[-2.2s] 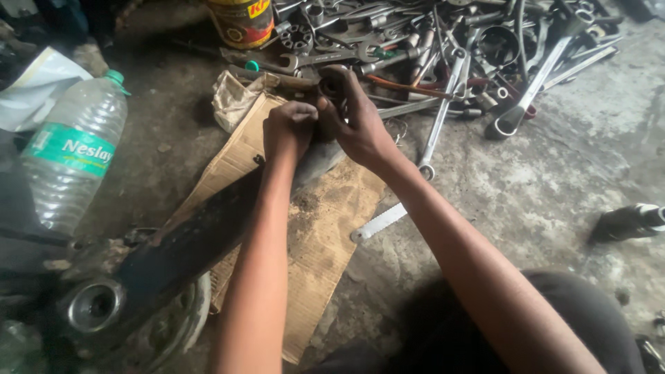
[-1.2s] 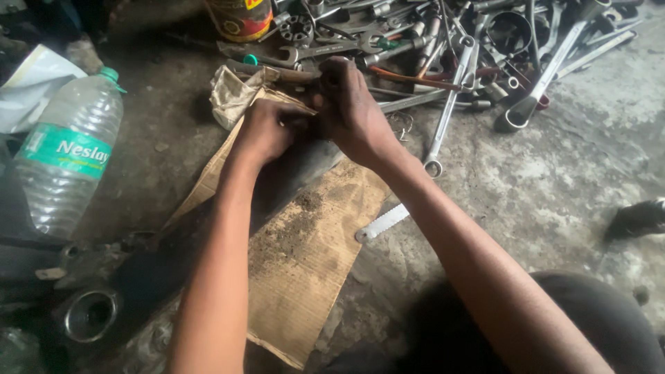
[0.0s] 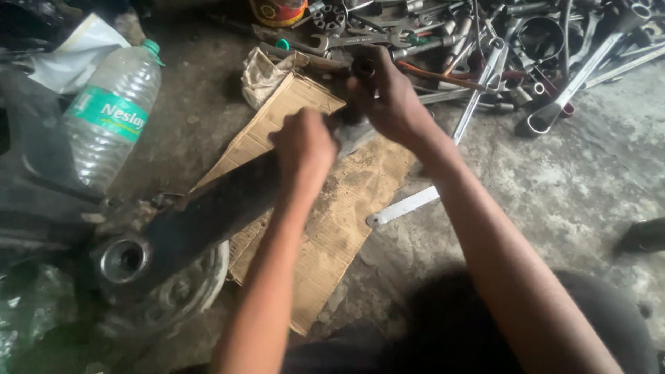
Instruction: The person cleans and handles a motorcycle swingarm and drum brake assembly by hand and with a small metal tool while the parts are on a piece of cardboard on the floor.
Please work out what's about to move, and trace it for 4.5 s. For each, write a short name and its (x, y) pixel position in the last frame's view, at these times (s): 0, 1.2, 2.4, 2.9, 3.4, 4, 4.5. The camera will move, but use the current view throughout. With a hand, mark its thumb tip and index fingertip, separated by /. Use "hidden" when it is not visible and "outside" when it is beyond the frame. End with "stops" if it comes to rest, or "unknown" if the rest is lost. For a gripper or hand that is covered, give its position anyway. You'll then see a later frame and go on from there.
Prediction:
black metal swingarm: (231, 201) (241, 201) (242, 196) stops
left hand: (324, 128)/(327, 135) (325, 169)/(317, 116) (322, 160)/(317, 118) (335, 167)/(320, 113) (324, 150)/(322, 113) (327, 152)/(324, 112) (337, 166)/(323, 119)
right hand: (351, 81)/(357, 62) (384, 113)/(379, 106) (386, 144)/(375, 101) (392, 135)/(388, 106) (388, 131)/(377, 105) (387, 116)/(383, 100) (394, 148)/(380, 109)

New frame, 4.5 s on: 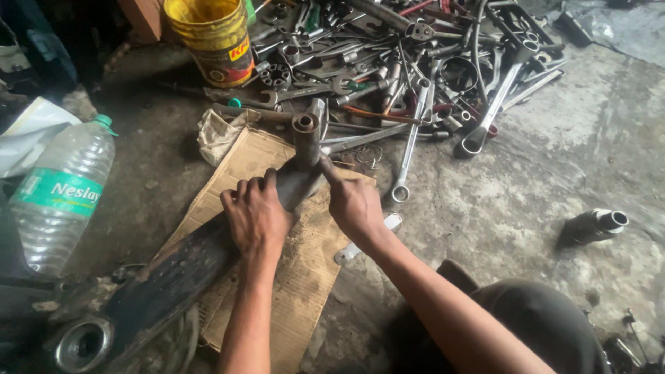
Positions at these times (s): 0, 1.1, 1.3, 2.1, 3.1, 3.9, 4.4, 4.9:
left hand: (292, 213)/(270, 172) (292, 217)/(270, 170) (294, 217)/(268, 169) (280, 212)/(268, 173) (289, 215)/(266, 172) (280, 212)/(263, 172) (274, 207)/(266, 165) (284, 209)/(263, 165)
right hand: (341, 188)/(322, 155) (348, 188)/(329, 139) (350, 188)/(323, 151) (329, 164)/(318, 153) (330, 150)/(322, 150) (335, 154)/(322, 157) (326, 147)/(314, 145) (349, 152)/(356, 160)

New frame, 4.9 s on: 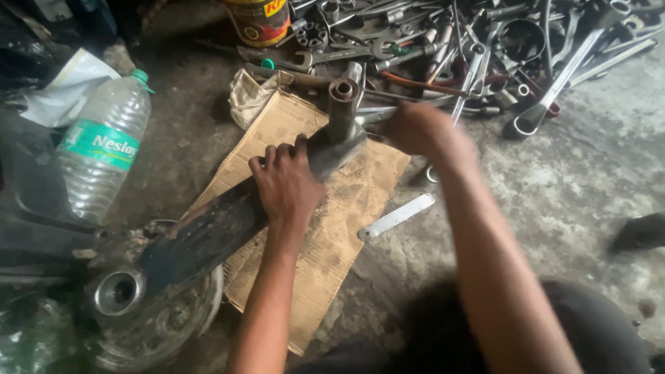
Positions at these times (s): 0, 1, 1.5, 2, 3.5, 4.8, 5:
left hand: (316, 183)/(298, 136) (302, 195)/(274, 146) (293, 216)/(262, 169) (291, 217)/(259, 178) (288, 218)/(260, 169) stops
right hand: (388, 131)/(395, 140) (351, 192)/(338, 159) (373, 180)/(363, 144) (357, 175)/(347, 154) (340, 152)/(329, 143) (346, 163)/(335, 149) (332, 158)/(326, 144)

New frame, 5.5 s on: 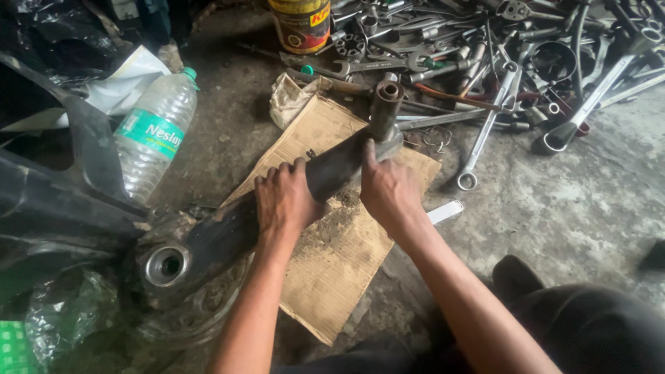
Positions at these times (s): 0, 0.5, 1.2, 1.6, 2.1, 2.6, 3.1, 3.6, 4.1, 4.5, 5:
small dark metal scraping tool: hidden hidden hidden (414, 147) (396, 146) (415, 139) (410, 151) (373, 172) (397, 170) (410, 157) (379, 183)
right hand: (376, 172)/(370, 137) (367, 163)/(365, 133) (362, 168)/(368, 134) (437, 147)/(412, 140) (400, 143)/(389, 134) (402, 134)/(412, 130) (396, 154)/(410, 144) (364, 174)/(374, 165) (383, 164)/(399, 159) (388, 155)/(403, 150) (370, 174)/(378, 172)

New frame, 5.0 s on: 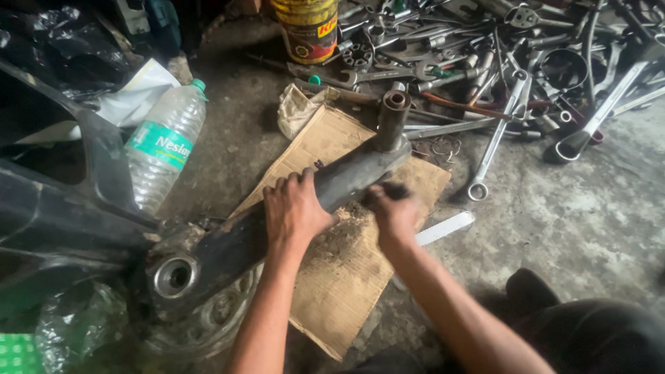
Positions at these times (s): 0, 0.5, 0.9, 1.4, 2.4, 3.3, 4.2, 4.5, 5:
black metal swingarm: (281, 212) (281, 209) (280, 209) (281, 209) (281, 209) (280, 204) (284, 200) stops
small dark metal scraping tool: (389, 191) (413, 172) (420, 164) (394, 185) (411, 171) (407, 174) (416, 150) (416, 150) (414, 161)
right hand: (379, 182)/(387, 180) (393, 169)/(399, 168) (398, 156)/(407, 155) (381, 173)/(386, 172) (394, 165)/(403, 164) (397, 174)/(404, 163) (413, 162)/(413, 142) (418, 149)/(418, 142) (411, 162)/(411, 149)

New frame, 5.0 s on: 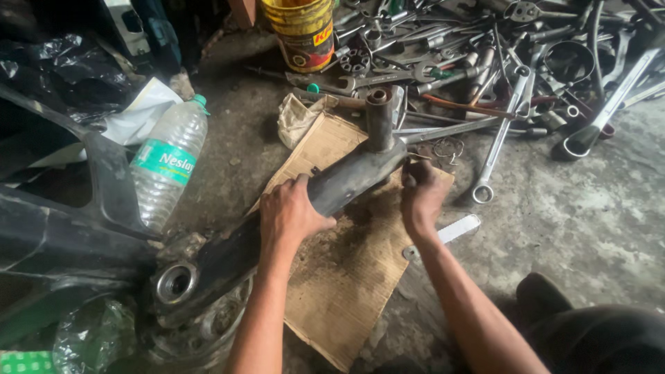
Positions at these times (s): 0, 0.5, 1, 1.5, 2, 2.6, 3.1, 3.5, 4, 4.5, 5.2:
black metal swingarm: (281, 214) (280, 215) (278, 219) (276, 215) (278, 215) (275, 217) (285, 225) (278, 232) (286, 227) (286, 232) (293, 241)
small dark metal scraping tool: (410, 170) (409, 153) (406, 143) (403, 162) (369, 194) (373, 185) (309, 204) (314, 186) (349, 176) (341, 166) (388, 283)
left hand: (331, 220)/(307, 181) (332, 220)/(306, 185) (329, 224)/(305, 187) (328, 222)/(302, 179) (323, 222)/(301, 179) (306, 216)/(297, 186) (284, 271)/(229, 231) (183, 300)/(161, 322) (184, 288)/(166, 303) (179, 299)/(159, 318) (145, 301)/(141, 325)
right hand: (407, 171)/(407, 158) (405, 163)/(408, 153) (409, 153)/(406, 147) (405, 170)/(401, 161) (370, 208)/(364, 190) (366, 197)/(362, 181) (333, 224)/(320, 200) (329, 203)/(324, 189) (342, 188)/(346, 179) (349, 184)/(349, 173) (392, 253)/(385, 236)

